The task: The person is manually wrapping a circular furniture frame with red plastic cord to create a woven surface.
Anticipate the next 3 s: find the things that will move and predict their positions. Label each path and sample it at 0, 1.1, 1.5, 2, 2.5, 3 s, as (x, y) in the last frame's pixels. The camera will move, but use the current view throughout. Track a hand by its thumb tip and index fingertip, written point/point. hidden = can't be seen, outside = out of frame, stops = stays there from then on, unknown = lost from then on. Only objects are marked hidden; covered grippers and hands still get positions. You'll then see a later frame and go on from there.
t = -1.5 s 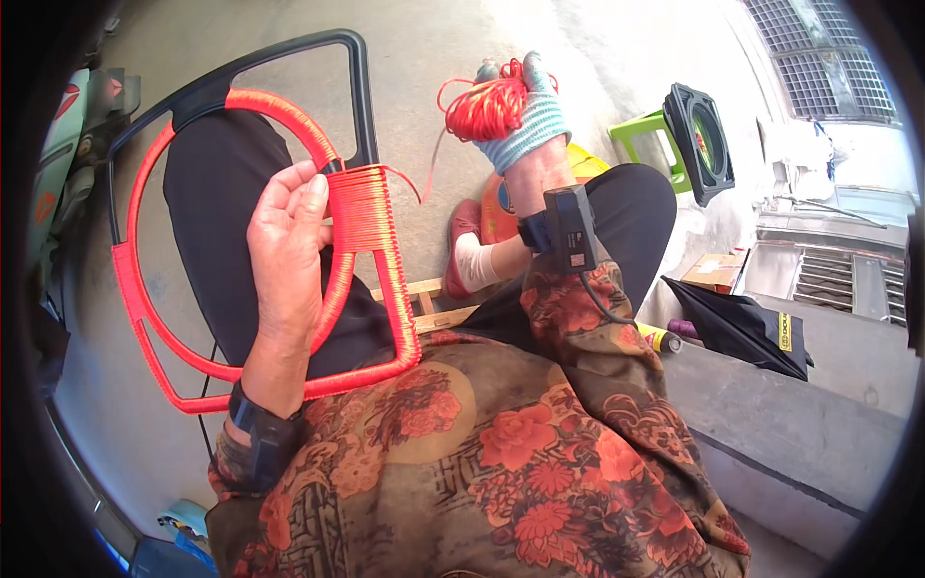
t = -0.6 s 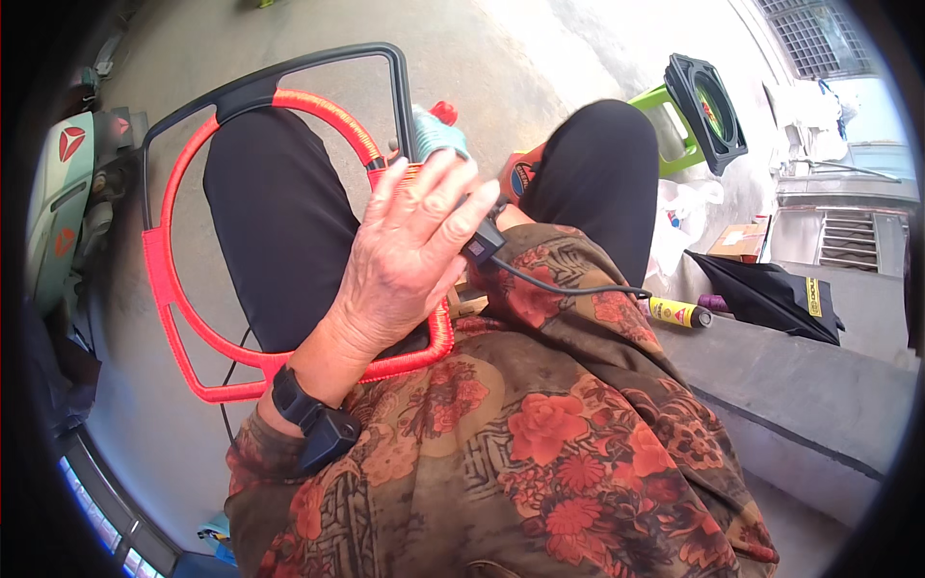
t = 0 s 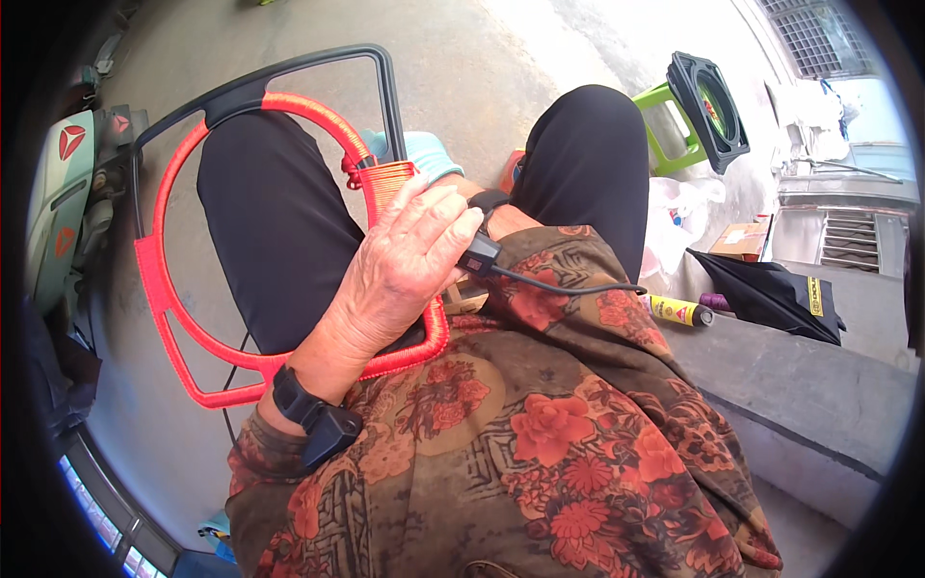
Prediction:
black frame with red-wrapped ring: (280, 227) (257, 236) (272, 239) (259, 237) (259, 241) (255, 244)
bundle of red plastic cord: (354, 171) (735, 153) (462, 279) (283, 212) (463, 83) (637, 101)
left hand: (452, 266)/(481, 215) (335, 202)/(341, 196) (328, 187)/(342, 173) (288, 199)/(255, 165) (319, 191)/(322, 183) (323, 181)/(349, 184)
right hand: (361, 146)/(372, 151) (682, 130)/(659, 133) (461, 285)/(446, 251) (383, 115)/(401, 64) (461, 60)/(444, 51) (628, 68)/(623, 71)

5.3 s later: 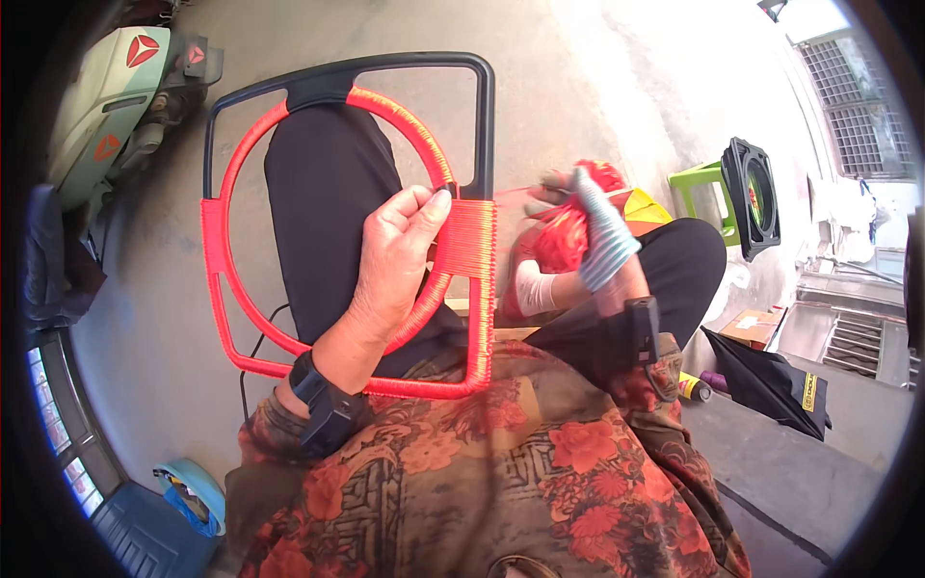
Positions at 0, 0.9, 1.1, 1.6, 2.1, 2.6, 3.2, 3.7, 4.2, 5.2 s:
bundle of red plastic cord: (572, 224) (389, 169) (489, 162) (516, 120) (573, 134) (557, 130) (522, 125) (582, 233) (611, 258) (763, 225)
left hand: (442, 196)/(454, 213) (430, 208)/(438, 186) (423, 192)/(439, 186) (438, 209)/(444, 223) (443, 203)/(448, 191) (447, 198)/(446, 183) (440, 191)/(444, 172) (428, 199)/(434, 200) (454, 202)/(453, 202) (430, 200)/(449, 200)
right hand: (572, 166)/(556, 178) (449, 211)/(445, 178) (506, 174)/(508, 164) (506, 67)/(490, 74) (568, 88)/(544, 86) (525, 76)/(525, 79) (482, 89)/(490, 82) (553, 208)/(555, 214) (635, 245)/(599, 240) (753, 189)/(733, 178)

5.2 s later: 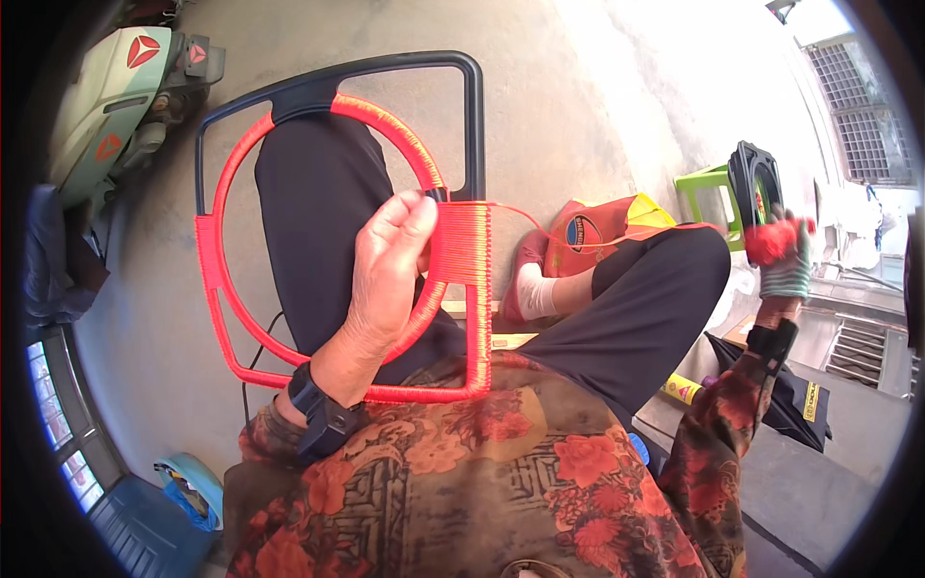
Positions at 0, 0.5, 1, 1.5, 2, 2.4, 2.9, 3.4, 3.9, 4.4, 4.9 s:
bundle of red plastic cord: (775, 240) (415, 208) (503, 155) (730, 203) (531, 219) (576, 215) (498, 122) (381, 173) (713, 203) (534, 211) (594, 216)
left hand: (432, 207)/(451, 207) (422, 200)/(427, 184) (397, 202)/(382, 167) (412, 189)/(425, 191) (410, 189)/(421, 191) (459, 215)/(473, 208) (419, 192)/(392, 149) (414, 201)/(425, 177) (414, 188)/(424, 175) (419, 196)/(423, 188) (440, 205)/(443, 194)
right hand: (766, 202)/(746, 190) (469, 212)/(478, 143) (530, 159)/(529, 108) (712, 174)/(721, 173) (540, 170)/(529, 191) (600, 151)/(589, 177) (524, 151)/(521, 109) (461, 193)/(455, 169) (768, 180)/(729, 137) (518, 171)/(511, 183) (635, 137)/(599, 156)

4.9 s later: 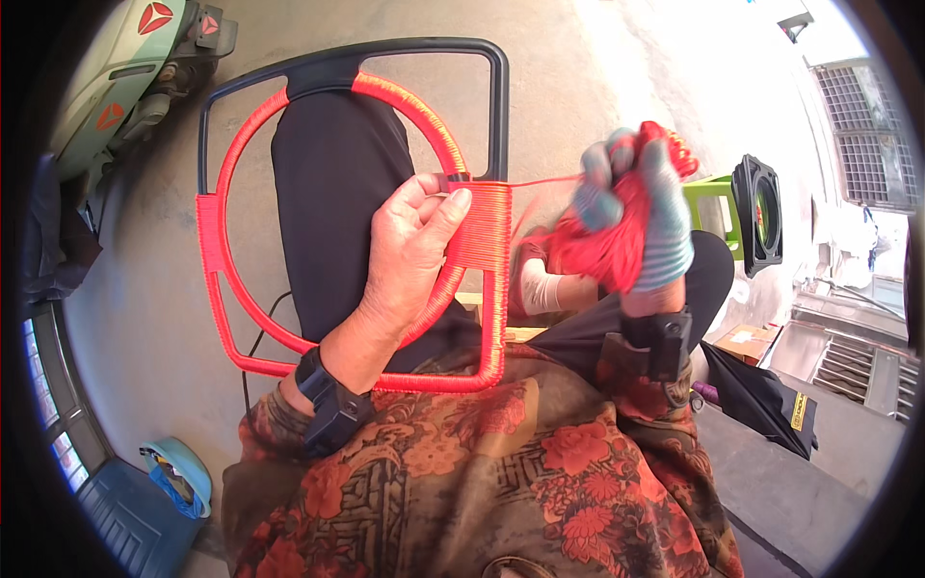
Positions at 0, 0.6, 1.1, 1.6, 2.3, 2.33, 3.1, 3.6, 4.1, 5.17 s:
black frame with red-wrapped ring: (347, 217) (363, 218) (361, 213) (343, 208) (354, 210) (359, 206) (353, 207) (356, 213) (363, 216) (371, 213)
bundle of red plastic cord: (622, 217) (773, 256) (503, 285) (418, 166) (659, 190) (664, 188) (576, 202) (550, 219) (553, 229) (756, 203)
left hand: (465, 194)/(467, 183) (484, 211)/(481, 197) (457, 194)/(471, 184) (413, 189)/(417, 156) (456, 173)/(470, 171) (459, 172)/(473, 170) (479, 189)/(492, 183) (470, 211)/(458, 195) (480, 207)/(468, 206) (470, 179)/(488, 178)
right hand: (666, 145)/(630, 160) (796, 241)/(778, 222) (511, 273)/(506, 246) (499, 168)/(539, 98) (665, 180)/(667, 170) (674, 173)/(674, 164) (611, 138)/(596, 156) (511, 186)/(518, 199) (516, 192)/(524, 207) (774, 197)/(770, 183)

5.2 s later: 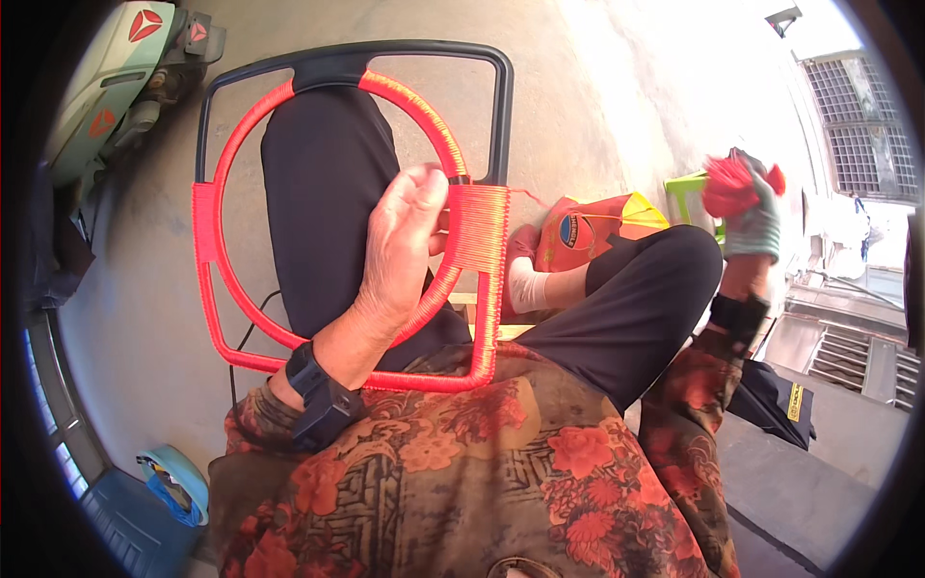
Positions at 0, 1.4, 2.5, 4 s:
black frame with red-wrapped ring: (345, 217) (320, 222) (325, 212) (360, 207)
bundle of red plastic cord: (737, 186) (615, 159) (528, 210) (594, 231)
left hand: (441, 178)/(461, 176) (412, 180)/(430, 174) (429, 185)/(433, 179) (444, 185)/(456, 180)
right hand: (755, 179)/(750, 166) (668, 167)/(650, 147) (511, 170)/(500, 189) (617, 249)/(601, 222)

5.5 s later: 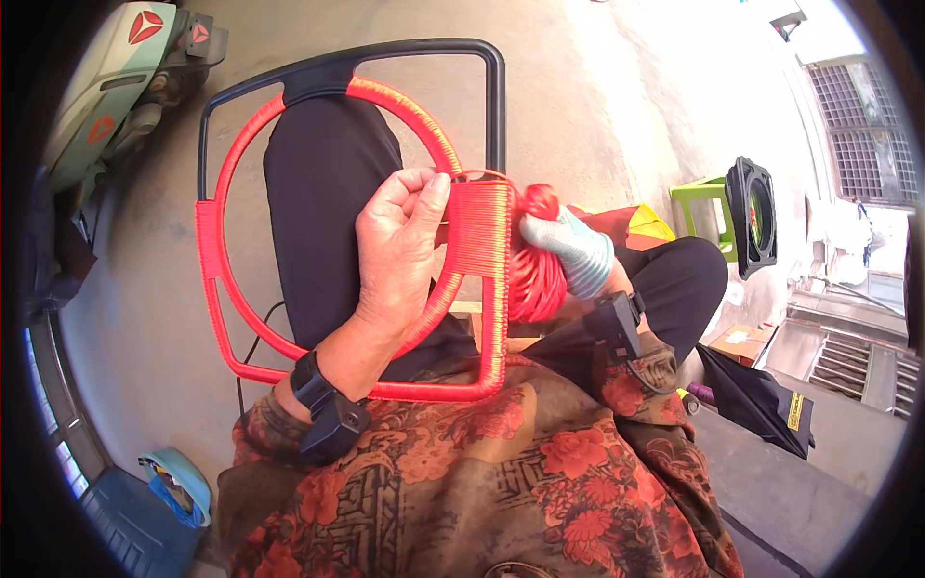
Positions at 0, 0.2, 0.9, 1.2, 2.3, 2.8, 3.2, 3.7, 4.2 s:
bundle of red plastic cord: (536, 260) (580, 206) (592, 218) (538, 205) (565, 195) (409, 165) (407, 173) (587, 161) (577, 156)
left hand: (439, 181)/(448, 183) (436, 181)/(447, 183) (478, 213)/(478, 197) (455, 207)/(444, 196) (440, 179)/(444, 163) (428, 199)/(426, 167) (446, 198)/(454, 179) (451, 192)/(451, 171) (465, 201)/(468, 194)
right hand: (530, 212)/(512, 209) (622, 151)/(604, 171) (595, 161)/(588, 177) (503, 173)/(502, 181) (549, 156)/(549, 151) (539, 157)/(537, 144) (489, 204)/(476, 187) (643, 152)/(611, 126) (625, 112)/(599, 113)

